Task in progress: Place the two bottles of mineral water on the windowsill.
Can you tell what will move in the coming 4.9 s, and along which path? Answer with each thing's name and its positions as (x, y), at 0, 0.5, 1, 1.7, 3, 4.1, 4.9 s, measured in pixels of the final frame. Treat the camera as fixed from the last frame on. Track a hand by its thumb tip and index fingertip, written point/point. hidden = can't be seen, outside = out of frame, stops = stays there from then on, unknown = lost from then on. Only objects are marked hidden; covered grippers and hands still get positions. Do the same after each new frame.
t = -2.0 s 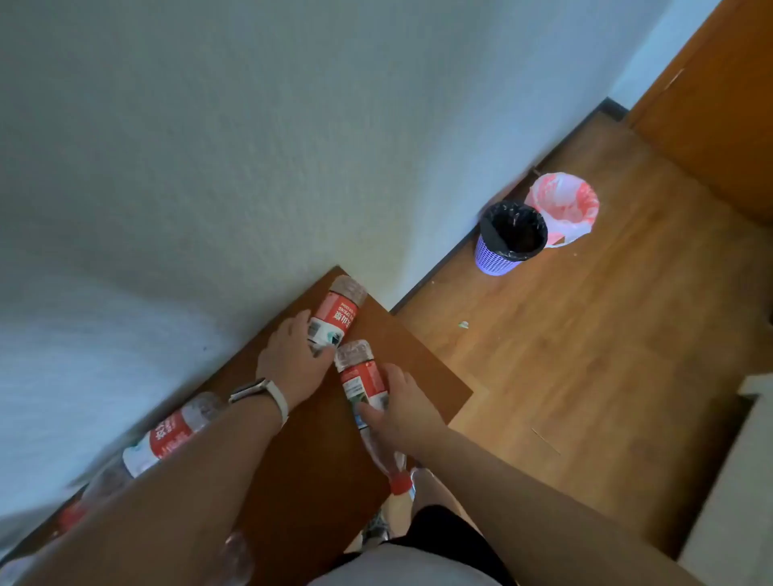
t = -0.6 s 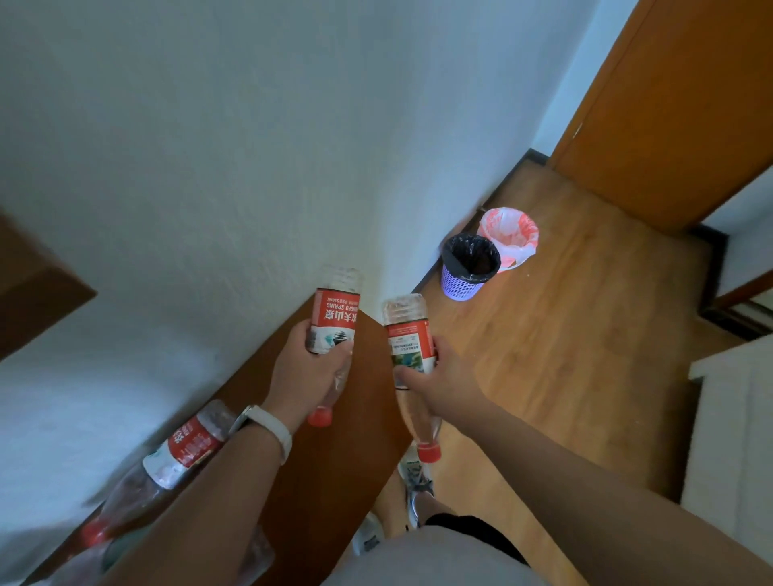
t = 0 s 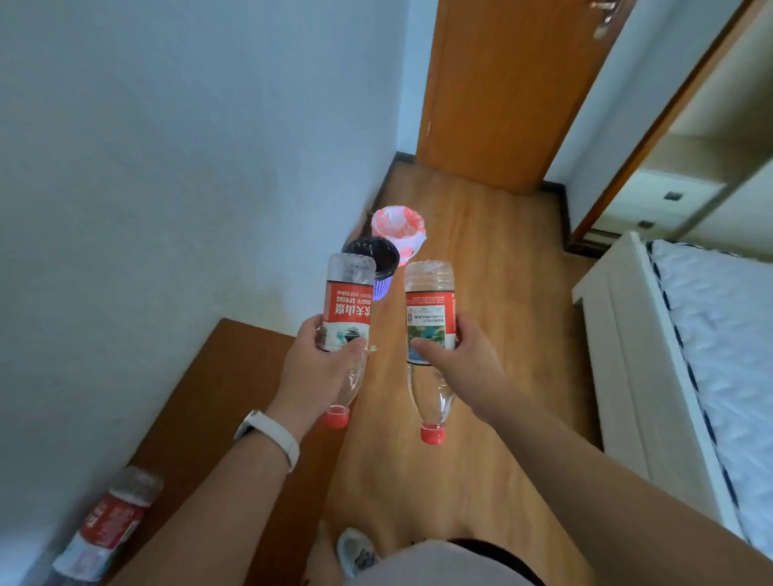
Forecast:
red-label water bottle with red cap: (345, 338) (572, 387) outside outside hidden hidden hidden
red-label water bottle with red cap: (431, 347) (684, 445) outside outside hidden hidden hidden
left hand: (363, 335)/(343, 318) (599, 394)/(578, 375) outside outside unknown
right hand: (414, 342)/(428, 321) (667, 431)/(685, 415) outside outside unknown

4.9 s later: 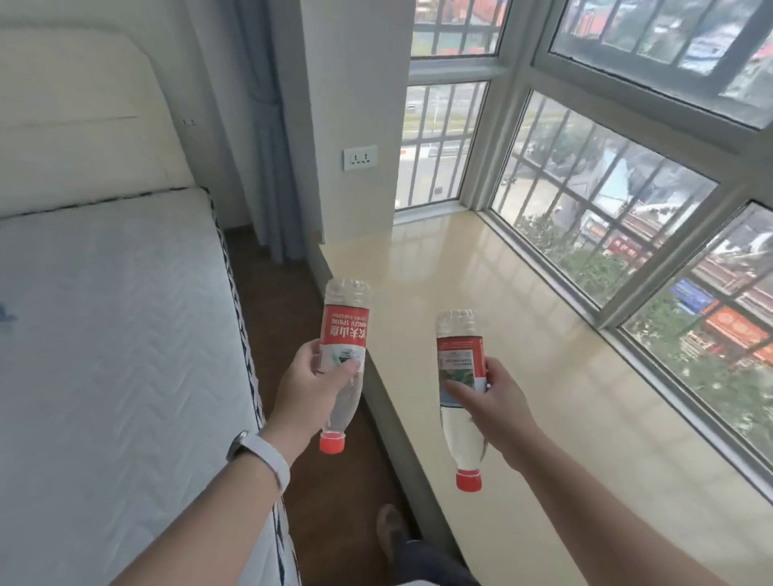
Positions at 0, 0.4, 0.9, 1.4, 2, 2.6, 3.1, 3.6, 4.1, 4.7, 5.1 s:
red-label water bottle with red cap: (342, 361) (307, 288) (311, 219) (300, 189) (317, 169) (372, 199) (400, 235) (405, 255) (409, 247) (403, 234) (403, 234)
red-label water bottle with red cap: (463, 395) (401, 304) (381, 235) (371, 201) (363, 178) (404, 219) (420, 254) (424, 268) (425, 263) (419, 252) (419, 252)
left hand: (354, 357)/(338, 341) (318, 282)/(304, 276) (320, 213)/(307, 208) (309, 185)/(300, 182) (323, 167)/(321, 166) (378, 196)/(376, 192) (406, 234)/(405, 226) (410, 252)/(409, 247) (410, 237)/(407, 233) (402, 196)/(415, 192) (396, 175)/(414, 177)
right hand: (447, 384)/(460, 365) (388, 299)/(399, 285) (368, 228)/(380, 221) (362, 198)/(373, 194) (361, 180)/(372, 178) (400, 217)/(410, 217) (415, 248)/(424, 250) (418, 259)/(427, 267) (424, 257)/(435, 262) (427, 215)/(444, 218) (410, 184)/(434, 193)

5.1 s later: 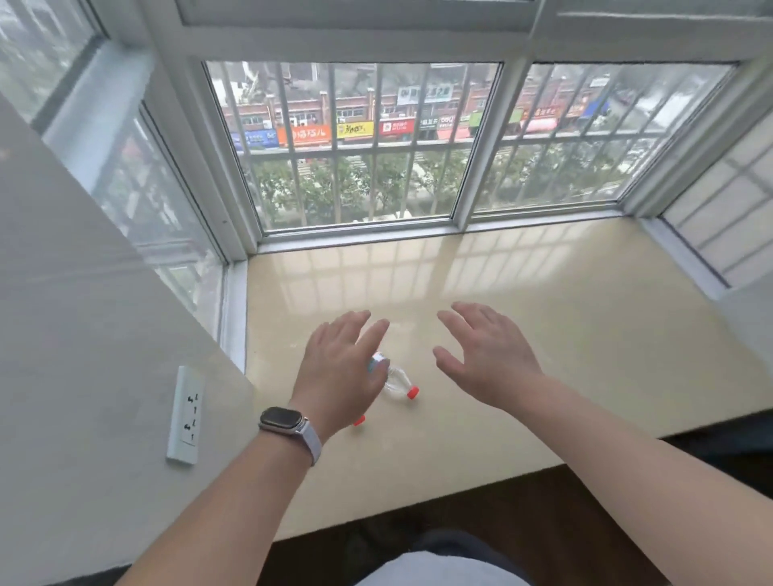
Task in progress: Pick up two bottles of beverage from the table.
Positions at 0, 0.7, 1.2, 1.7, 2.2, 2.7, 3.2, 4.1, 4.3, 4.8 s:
left hand: (381, 364)/(379, 331) (582, 375)/(583, 338) outside outside outside outside outside outside outside outside
right hand: (438, 346)/(443, 314) (681, 388)/(673, 359) outside outside outside outside outside outside outside outside

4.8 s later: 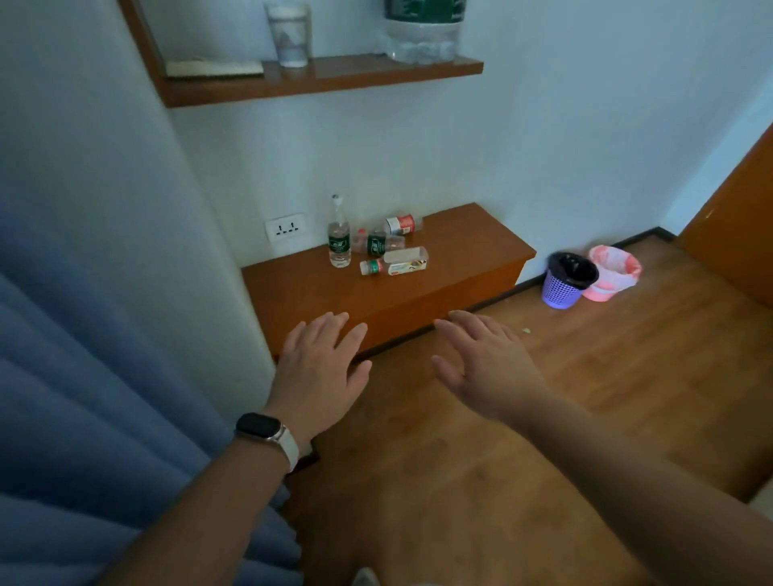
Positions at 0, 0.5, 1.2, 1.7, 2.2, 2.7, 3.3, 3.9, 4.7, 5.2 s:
green-label C'estbon bottle with white cap: (338, 236) (338, 236) (338, 236) (338, 236) (338, 236) (339, 236) (338, 231) (338, 226) (364, 271) (438, 411)
square tea bottle with white label and green neck band: (397, 262) (397, 262) (397, 262) (397, 262) (397, 262) (391, 264) (401, 254) (392, 235) (387, 250) (420, 328)
left hand: (369, 359)/(360, 327) (353, 293)/(347, 274) (413, 232)/(400, 221) (388, 235)/(377, 220) (354, 237)/(340, 234) (356, 241)/(338, 237) (357, 236)/(340, 227) (358, 220)/(338, 222) (377, 258)/(360, 265) (452, 385)/(434, 401)
right hand: (429, 356)/(432, 316) (415, 295)/(422, 268) (449, 228)/(442, 216) (431, 231)/(424, 222) (402, 240)/(394, 228) (395, 262)/(386, 248) (400, 249)/(399, 243) (392, 230)/(385, 226) (391, 247)/(377, 244) (432, 332)/(412, 324)

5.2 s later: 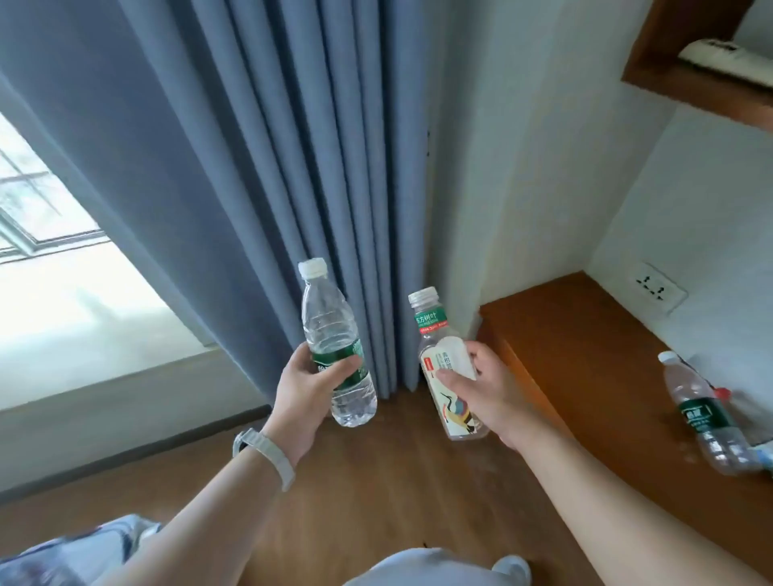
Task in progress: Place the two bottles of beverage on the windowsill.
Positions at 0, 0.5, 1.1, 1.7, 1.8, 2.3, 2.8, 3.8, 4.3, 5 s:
green-label C'estbon bottle with white cap: (337, 347) (91, 450) (14, 439) (9, 361) outside outside outside outside outside outside
square tea bottle with white label and green neck band: (448, 367) (240, 398) (138, 363) (122, 306) (104, 309) outside outside outside outside outside
left hand: (358, 363)/(344, 342) (121, 455)/(96, 441) (54, 429)/(23, 431) (43, 348)/(11, 361) (13, 351)/outside outside outside outside outside outside
right hand: (435, 372)/(448, 355) (215, 417)/(229, 383) (107, 373)/(124, 344) (98, 306)/(104, 288) (83, 308)/(87, 294) outside outside outside outside outside

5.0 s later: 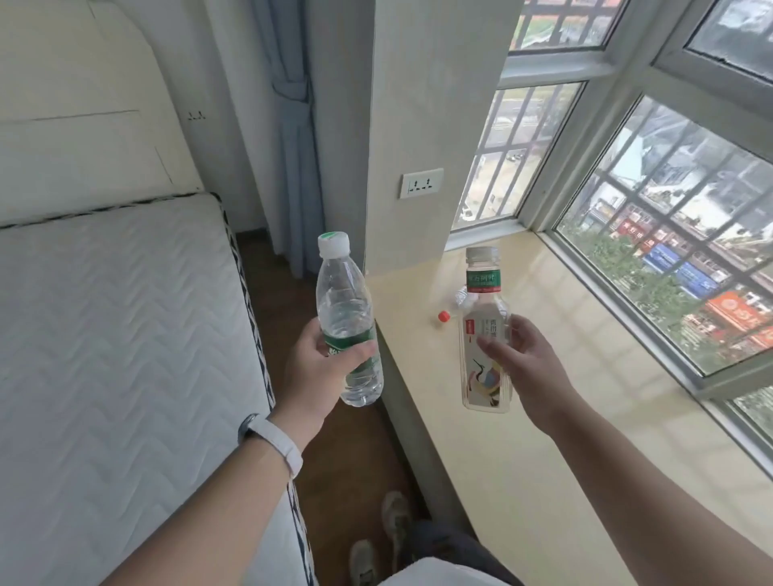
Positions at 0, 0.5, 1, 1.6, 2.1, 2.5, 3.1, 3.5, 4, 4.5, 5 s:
green-label C'estbon bottle with white cap: (349, 324) (369, 250) (438, 208) (428, 241) (422, 244) (422, 248) (420, 251) (421, 248) (422, 247) (437, 222) (437, 222)
square tea bottle with white label and green neck band: (484, 332) (479, 211) (513, 169) (471, 201) (448, 217) (446, 226) (447, 224) stops
left hand: (373, 346)/(355, 324) (384, 269)/(373, 249) (446, 229)/(437, 213) (437, 256)/(422, 248) (430, 260)/(419, 248) (432, 260)/(414, 251) (428, 267)/(412, 257) (431, 264)/(414, 255) (429, 265)/(410, 256) (439, 252)/(432, 249) (465, 228)/(469, 225)
right hand: (482, 340)/(483, 324) (459, 260)/(459, 259) (477, 226)/(480, 233) (459, 249)/(466, 246) (440, 257)/(448, 243) (443, 263)/(447, 246) (441, 259)/(444, 256) (445, 256)/(441, 251) (452, 261)/(453, 254) (475, 260)/(475, 256) (501, 251)/(504, 255)

